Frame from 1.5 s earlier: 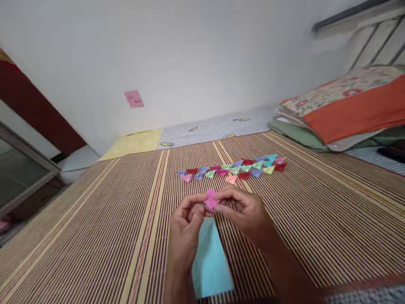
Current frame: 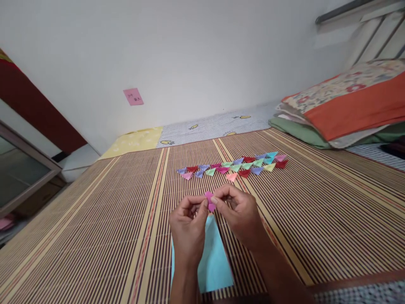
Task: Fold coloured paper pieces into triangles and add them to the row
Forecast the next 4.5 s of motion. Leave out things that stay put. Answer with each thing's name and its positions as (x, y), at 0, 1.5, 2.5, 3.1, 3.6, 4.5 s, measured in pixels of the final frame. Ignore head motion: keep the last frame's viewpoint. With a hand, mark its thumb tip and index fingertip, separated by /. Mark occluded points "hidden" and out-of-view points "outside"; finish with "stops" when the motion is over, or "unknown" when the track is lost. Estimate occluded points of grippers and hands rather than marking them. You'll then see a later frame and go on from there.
magenta folded paper triangle: (210, 201) (202, 209) (208, 203) (208, 198) (205, 195) (205, 199)
left hand: (210, 199)/(208, 200) (203, 202)/(203, 210) (211, 207)/(208, 208) (211, 203)/(209, 199) (206, 201)/(205, 199) (205, 201)/(204, 206)
right hand: (213, 198)/(214, 201) (204, 205)/(207, 216) (212, 206)/(212, 206) (214, 200)/(207, 204) (214, 198)/(211, 201) (213, 200)/(213, 208)

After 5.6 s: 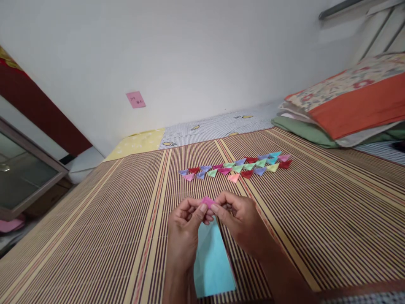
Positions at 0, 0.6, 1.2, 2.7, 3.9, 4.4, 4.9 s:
magenta folded paper triangle: (208, 203) (213, 198) (209, 200) (211, 211) (210, 207) (217, 206) (220, 206)
left hand: (207, 203)/(209, 206) (212, 200)/(215, 209) (207, 199)/(211, 206) (213, 205)/(214, 209) (211, 203)/(212, 207) (216, 204)/(219, 209) (220, 208)/(225, 211)
right hand: (212, 205)/(212, 216) (217, 200)/(220, 213) (217, 201)/(217, 213) (216, 204)/(210, 205) (226, 202)/(217, 208) (227, 203)/(218, 204) (229, 205)/(225, 210)

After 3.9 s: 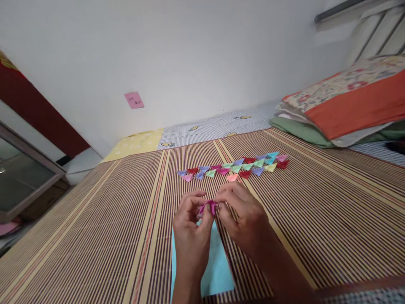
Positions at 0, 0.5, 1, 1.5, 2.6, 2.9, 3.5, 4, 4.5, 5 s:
magenta folded paper triangle: (209, 207) (215, 206) (218, 206) (219, 207) (227, 220) (231, 222) (219, 215) (217, 212) (213, 204) (218, 204)
left hand: (210, 203)/(210, 207) (214, 204)/(217, 209) (218, 208)/(224, 211) (218, 207)/(223, 210) (222, 214)/(227, 211) (225, 217)/(232, 225) (221, 211)/(223, 218) (218, 207)/(220, 215) (210, 206)/(219, 210) (215, 205)/(223, 209)
right hand: (225, 202)/(215, 208) (225, 203)/(216, 204) (227, 205)/(224, 210) (227, 200)/(223, 208) (228, 208)/(228, 212) (230, 208)/(230, 212) (226, 208)/(227, 218) (229, 199)/(228, 209) (230, 202)/(222, 208) (225, 204)/(221, 209)

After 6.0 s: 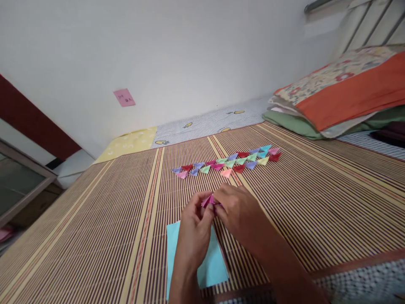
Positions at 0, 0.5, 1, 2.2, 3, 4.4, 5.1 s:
magenta folded paper triangle: (209, 202) (212, 202) (214, 203) (212, 207) (211, 204) (203, 204) (216, 173)
left hand: (216, 201)/(217, 196) (210, 197)/(214, 195) (210, 196)/(213, 194) (209, 198)/(212, 192) (198, 191)/(210, 191) (200, 195)/(200, 192) (174, 193)/(179, 190)
right hand: (218, 201)/(214, 205) (216, 202)/(214, 205) (216, 202)/(213, 204) (218, 205)/(211, 208) (216, 200)/(215, 207) (212, 205)/(206, 209) (221, 171)/(222, 175)

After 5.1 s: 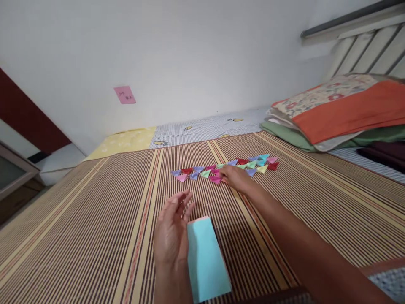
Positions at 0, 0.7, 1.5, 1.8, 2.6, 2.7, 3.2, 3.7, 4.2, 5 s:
magenta folded paper triangle: (216, 178) (214, 180) (214, 181) (214, 181) (211, 180) (208, 180) (199, 181) stops
right hand: (222, 176)/(222, 180) (215, 179)/(214, 173) (218, 179)/(219, 177) (215, 178)/(214, 174) (212, 179)/(212, 174) (210, 180)/(209, 175) (200, 182)/(199, 175) (229, 167)/(226, 168) (228, 177)/(229, 172) (228, 176)/(228, 172)

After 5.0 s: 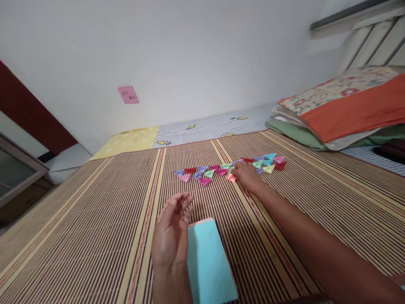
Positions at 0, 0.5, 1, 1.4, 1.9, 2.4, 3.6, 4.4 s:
magenta folded paper triangle: (221, 171) (221, 171) (220, 170) (218, 168) (189, 205) (208, 212) (206, 213) (198, 203)
left hand: (177, 197)/(180, 195) (176, 198)/(179, 196) (175, 198)/(179, 196) (181, 197)/(185, 195) (191, 199)/(195, 191) (201, 199)/(206, 193) (204, 202)/(202, 202) (195, 198)/(190, 196)
right hand: (232, 176)/(233, 172) (222, 171)/(222, 165) unknown

